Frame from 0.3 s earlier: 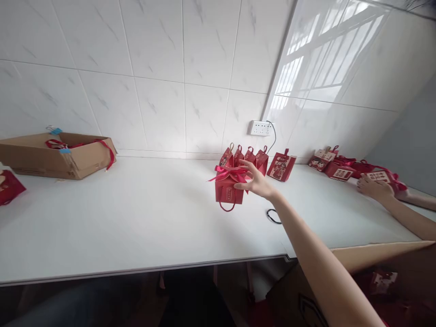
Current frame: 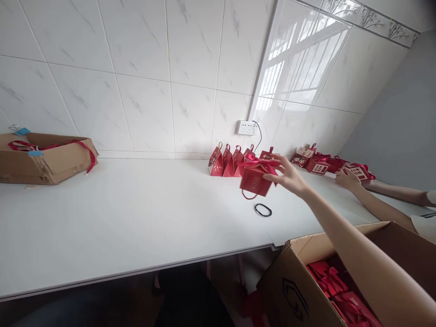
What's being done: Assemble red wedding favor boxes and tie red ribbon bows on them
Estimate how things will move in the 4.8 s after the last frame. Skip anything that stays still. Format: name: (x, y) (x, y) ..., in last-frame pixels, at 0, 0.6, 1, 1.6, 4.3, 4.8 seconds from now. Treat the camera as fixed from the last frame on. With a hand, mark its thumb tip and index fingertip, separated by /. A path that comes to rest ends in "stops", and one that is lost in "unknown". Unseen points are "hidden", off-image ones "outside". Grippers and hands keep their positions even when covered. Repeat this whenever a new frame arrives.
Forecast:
red favor box with ribbon bow: (258, 176) (367, 246) outside outside (323, 271) hidden

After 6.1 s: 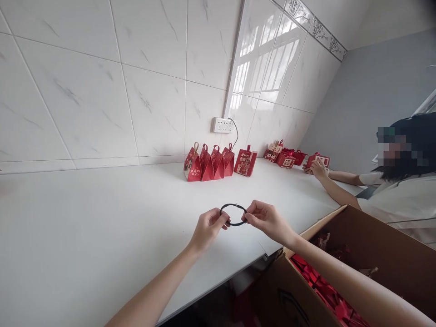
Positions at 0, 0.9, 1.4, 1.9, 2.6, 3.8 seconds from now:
black elastic hair tie: (234, 214) (249, 220) (247, 225) (241, 224) (255, 210) (258, 240)
left hand: (230, 213)/(228, 222) (238, 231)/(228, 231) (240, 229)/(235, 233) (226, 225)/(220, 227) (227, 229)/(231, 225) outside/(215, 296)
right hand: (243, 215)/(247, 219) (265, 219)/(269, 223) (258, 222)/(261, 226) (252, 224)/(250, 223) (257, 213)/(255, 218) (146, 264)/(132, 265)

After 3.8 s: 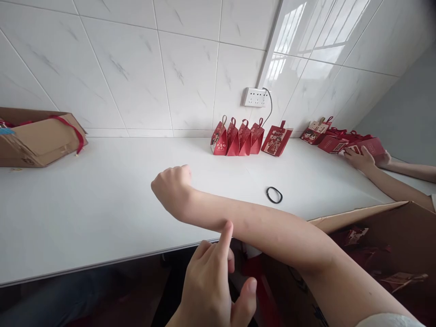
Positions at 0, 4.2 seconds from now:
right hand: (179, 204)/(171, 201) (161, 228)/(149, 231)

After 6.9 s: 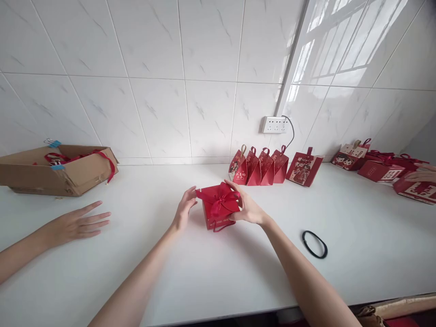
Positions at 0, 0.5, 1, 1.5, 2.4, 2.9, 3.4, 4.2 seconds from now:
red favor box with bow and gold emblem: (220, 205) (233, 211) (226, 210) (222, 208) (217, 205) (215, 203) (213, 204) (212, 207)
left hand: (195, 195)/(197, 187) (222, 224)/(232, 201) (223, 234)/(213, 196) (221, 227)/(208, 191) (204, 200)/(200, 202) (199, 196)/(197, 204) (207, 201)/(197, 194) (211, 204)/(199, 192)
right hand: (230, 217)/(224, 181) (244, 192)/(233, 184) (237, 188)/(233, 205) (242, 184)/(231, 186) (231, 195)/(237, 203) (232, 198)/(240, 203) (230, 197)/(235, 202) (223, 210)/(222, 203)

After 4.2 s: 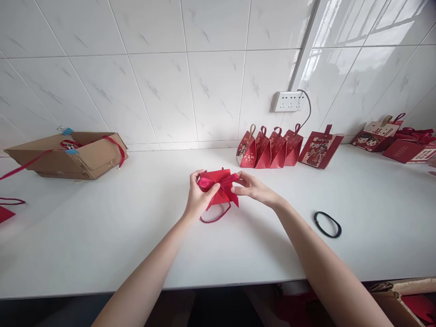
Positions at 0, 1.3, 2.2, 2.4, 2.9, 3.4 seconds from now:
left hand: (218, 183)/(205, 173) (219, 184)/(206, 173) (208, 182)/(205, 170) (211, 180)/(204, 174) (210, 177)/(208, 184) (211, 179)/(204, 177)
right hand: (230, 188)/(229, 182) (234, 172)/(237, 180) (227, 184)/(230, 173) (235, 171)/(236, 178) (238, 168)/(234, 178) (238, 170)/(230, 175)

